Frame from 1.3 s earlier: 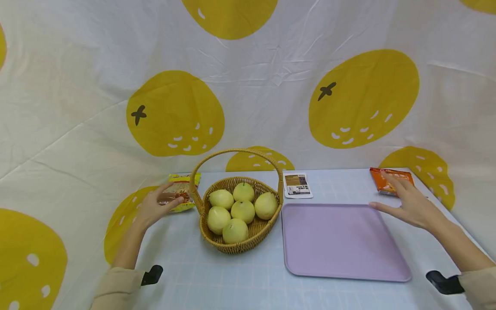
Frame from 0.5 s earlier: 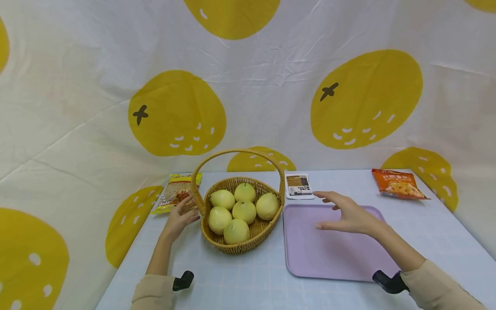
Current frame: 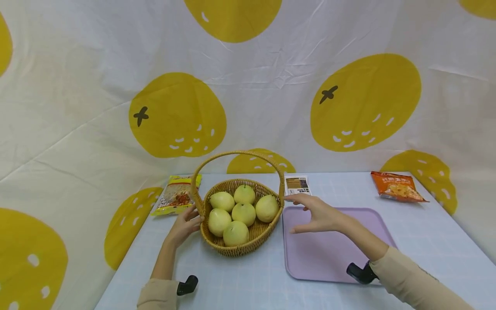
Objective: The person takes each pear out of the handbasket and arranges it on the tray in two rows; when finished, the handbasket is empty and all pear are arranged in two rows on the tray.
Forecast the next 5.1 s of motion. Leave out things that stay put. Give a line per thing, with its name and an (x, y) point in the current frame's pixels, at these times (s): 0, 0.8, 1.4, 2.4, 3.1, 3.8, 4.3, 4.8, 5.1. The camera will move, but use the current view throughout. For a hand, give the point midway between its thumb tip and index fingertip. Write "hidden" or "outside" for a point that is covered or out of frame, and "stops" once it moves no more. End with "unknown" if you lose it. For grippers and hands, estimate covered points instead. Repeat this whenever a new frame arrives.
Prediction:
right hand: (287, 216) (247, 230) (233, 239) (232, 233) (240, 225) (238, 225) (237, 222) (237, 217) (242, 220)

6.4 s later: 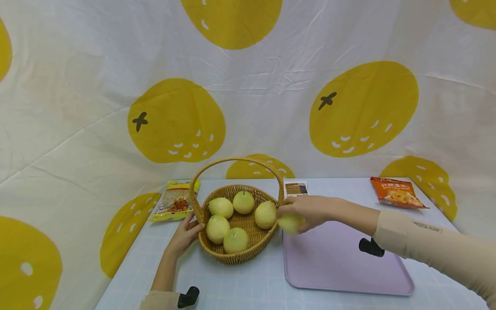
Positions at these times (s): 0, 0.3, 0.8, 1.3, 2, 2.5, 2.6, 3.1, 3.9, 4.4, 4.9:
pale yellow pear: (291, 222) (299, 219) (308, 215) (303, 219) stops
right hand: (289, 227) (298, 224) (305, 219) (303, 223) (299, 224) (285, 221) (278, 222) (249, 233) (237, 241) (232, 246) (236, 241)

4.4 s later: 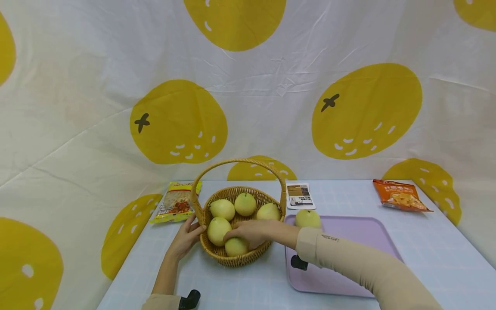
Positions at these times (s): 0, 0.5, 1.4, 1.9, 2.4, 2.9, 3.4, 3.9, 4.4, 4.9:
pale yellow pear: (237, 245) (242, 242) (264, 233) (295, 219) (325, 207) (334, 214) (335, 220) (336, 224) stops
right hand: (234, 248) (238, 244) (264, 235) (296, 220) (327, 210) (334, 215) (335, 222) (336, 227) (337, 225) (320, 215)

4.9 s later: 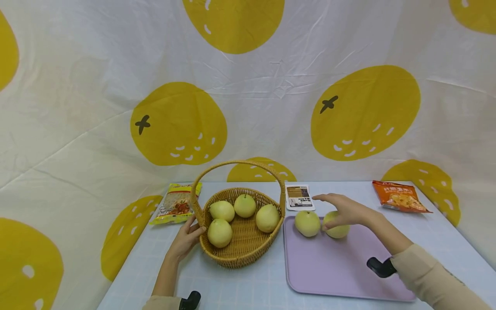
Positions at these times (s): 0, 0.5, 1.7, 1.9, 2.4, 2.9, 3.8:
pale yellow pear: (267, 218) (267, 218) (266, 219) (265, 220) (261, 226) (258, 223) (307, 222)
right hand: (319, 215) (296, 220) (253, 221) (254, 221) (255, 230) (254, 227) (305, 227)

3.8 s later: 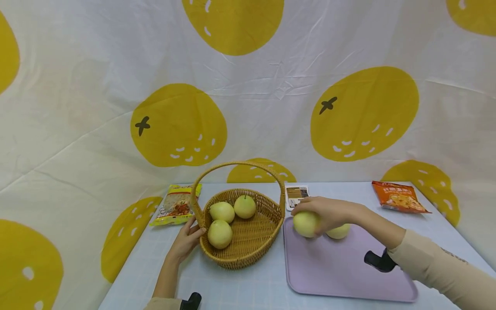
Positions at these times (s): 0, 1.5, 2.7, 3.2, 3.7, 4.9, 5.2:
pale yellow pear: (307, 223) (369, 226) stops
right hand: (305, 228) (368, 232) (365, 231) (359, 221) (333, 215) (260, 228) (249, 230)

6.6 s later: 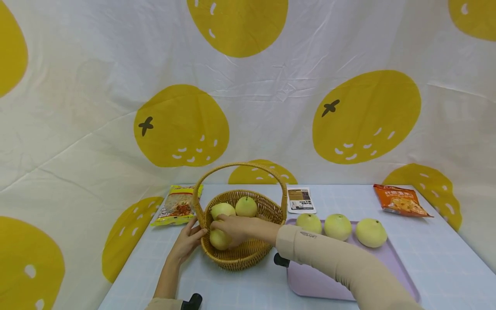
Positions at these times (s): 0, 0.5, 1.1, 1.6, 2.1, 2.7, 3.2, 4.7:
pale yellow pear: (221, 237) (230, 241) (242, 244) (255, 234) (275, 231) (306, 254) (315, 268) (314, 265)
right hand: (218, 242) (223, 246) (235, 250) (249, 240) (270, 236) (302, 261) (312, 275) (300, 259)

